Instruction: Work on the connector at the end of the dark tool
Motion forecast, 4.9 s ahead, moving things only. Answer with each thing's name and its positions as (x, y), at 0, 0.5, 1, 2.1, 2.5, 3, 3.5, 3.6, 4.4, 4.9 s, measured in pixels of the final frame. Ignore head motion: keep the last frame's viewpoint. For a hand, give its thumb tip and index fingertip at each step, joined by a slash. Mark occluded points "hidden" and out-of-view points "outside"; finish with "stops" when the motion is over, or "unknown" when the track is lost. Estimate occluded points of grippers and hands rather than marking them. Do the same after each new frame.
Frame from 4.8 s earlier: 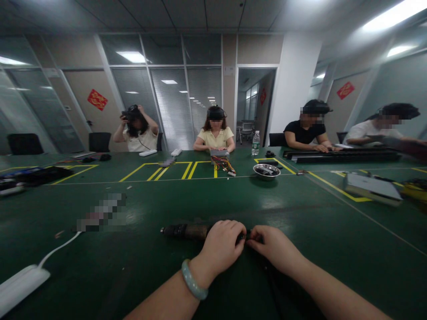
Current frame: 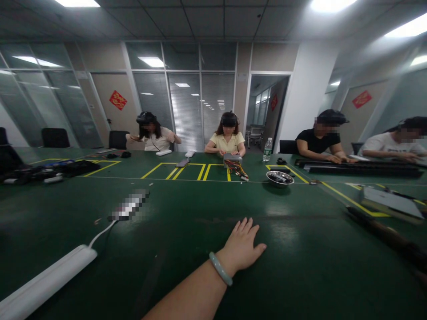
dark electric screwdriver: hidden hidden (327, 227) (221, 228) (221, 228) (223, 227) (223, 228) (223, 229) (222, 233) (220, 235)
black cable with connector: hidden hidden hidden (283, 261) (282, 268) (275, 268) (287, 277) stops
left hand: (267, 246)/(261, 226) (267, 246)/(261, 226) (268, 246)/(259, 218) (257, 234)/(259, 222) (256, 236)/(259, 227) (256, 235)/(258, 225) (258, 234)/(258, 227) (258, 236)/(258, 228) (258, 238)/(253, 226) (255, 239)/(250, 224)

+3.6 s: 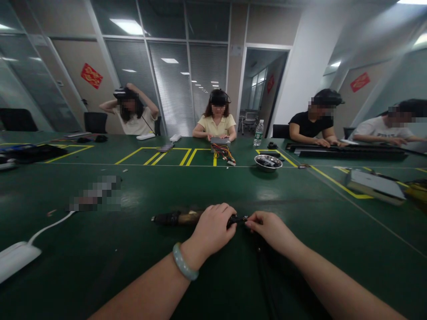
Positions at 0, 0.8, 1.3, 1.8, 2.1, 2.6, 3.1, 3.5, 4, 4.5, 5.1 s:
left hand: (235, 224)/(236, 215) (235, 226)/(231, 213) (232, 226)/(227, 212) (235, 222)/(230, 210) (236, 224)/(234, 215) (234, 224)/(236, 220) (238, 226)/(239, 222) (236, 226)/(237, 222) (234, 227)/(235, 224) (235, 229)/(241, 222) (236, 228)/(238, 224)
right hand: (248, 223)/(250, 228) (244, 226)/(247, 229) (244, 226)/(247, 230) (245, 224)/(247, 228) (247, 222)/(248, 225) (246, 225)/(247, 227) (248, 226)/(249, 228) (248, 225)/(250, 229) (244, 231)/(247, 235) (248, 229)/(249, 230) (247, 227)/(248, 230)

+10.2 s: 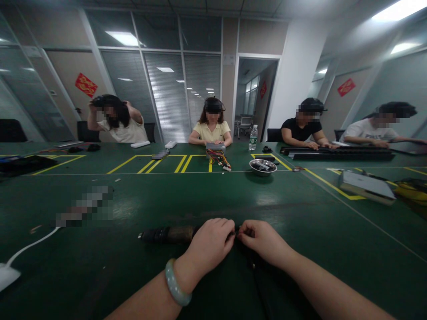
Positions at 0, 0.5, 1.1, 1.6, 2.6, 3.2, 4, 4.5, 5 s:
left hand: (232, 237)/(232, 236) (231, 238)/(232, 235) (231, 237)/(234, 233) (229, 239)/(224, 228) (232, 234)/(236, 228) stops

